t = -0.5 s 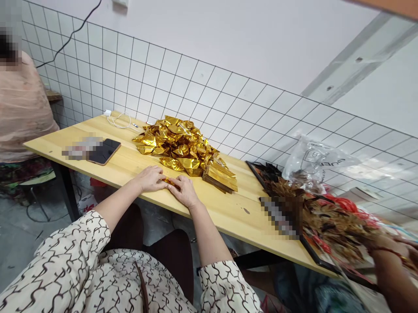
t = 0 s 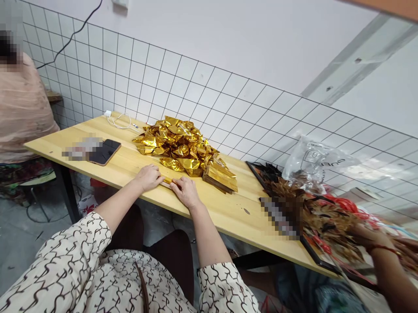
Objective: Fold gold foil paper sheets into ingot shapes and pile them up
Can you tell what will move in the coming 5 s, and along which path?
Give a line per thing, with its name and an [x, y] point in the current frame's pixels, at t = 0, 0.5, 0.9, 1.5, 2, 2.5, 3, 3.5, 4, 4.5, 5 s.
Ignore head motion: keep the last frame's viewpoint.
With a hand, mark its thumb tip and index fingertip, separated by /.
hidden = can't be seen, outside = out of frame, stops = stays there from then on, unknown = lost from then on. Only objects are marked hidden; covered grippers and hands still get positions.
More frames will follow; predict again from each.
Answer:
gold foil paper sheet: [167, 182] [168, 183] [169, 184] [163, 189] [164, 183] [168, 177] [169, 178] [166, 175] stops
left hand: [164, 177]/[159, 180] [161, 176]/[157, 178] [161, 176]/[156, 179] [166, 181]/[160, 182] [163, 181]/[166, 185] [164, 182]/[166, 183] [168, 184]/[169, 181] [171, 188]/[171, 186] [166, 188]/[174, 184] [167, 191]/[168, 181] [165, 192]/[164, 180]
right hand: [170, 183]/[169, 182] [174, 184]/[173, 184] [176, 188]/[177, 189] [161, 199]/[162, 199] [154, 194]/[150, 194] [175, 183]/[167, 176] [172, 185]/[172, 186] [172, 185]/[172, 187] [162, 186]/[164, 177] [163, 189]/[167, 180] [166, 190]/[169, 182]

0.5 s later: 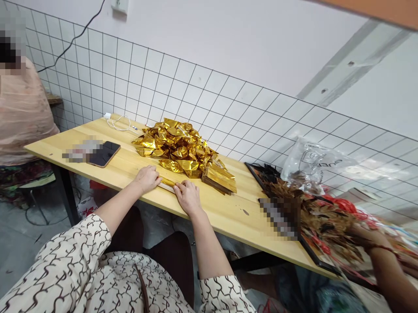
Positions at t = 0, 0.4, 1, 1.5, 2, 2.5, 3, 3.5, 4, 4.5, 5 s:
gold foil paper sheet: [167, 184] [169, 186] [162, 190] [163, 184] [167, 178] [168, 179] [165, 177] stops
left hand: [160, 177]/[156, 179] [160, 177]/[156, 180] [165, 183]/[159, 184] [162, 182]/[165, 186] [163, 183]/[165, 184] [168, 186]/[168, 182] [170, 189]/[171, 187] [165, 189]/[174, 186] [166, 192]/[168, 183] [164, 193]/[164, 182] [162, 186]/[154, 185]
right hand: [174, 185]/[173, 185] [176, 190]/[176, 191] [161, 200]/[161, 201] [153, 195]/[149, 196] [174, 185]/[166, 177] [171, 186]/[171, 188] [172, 187]/[172, 189] [162, 188]/[163, 178] [162, 190]/[166, 182] stops

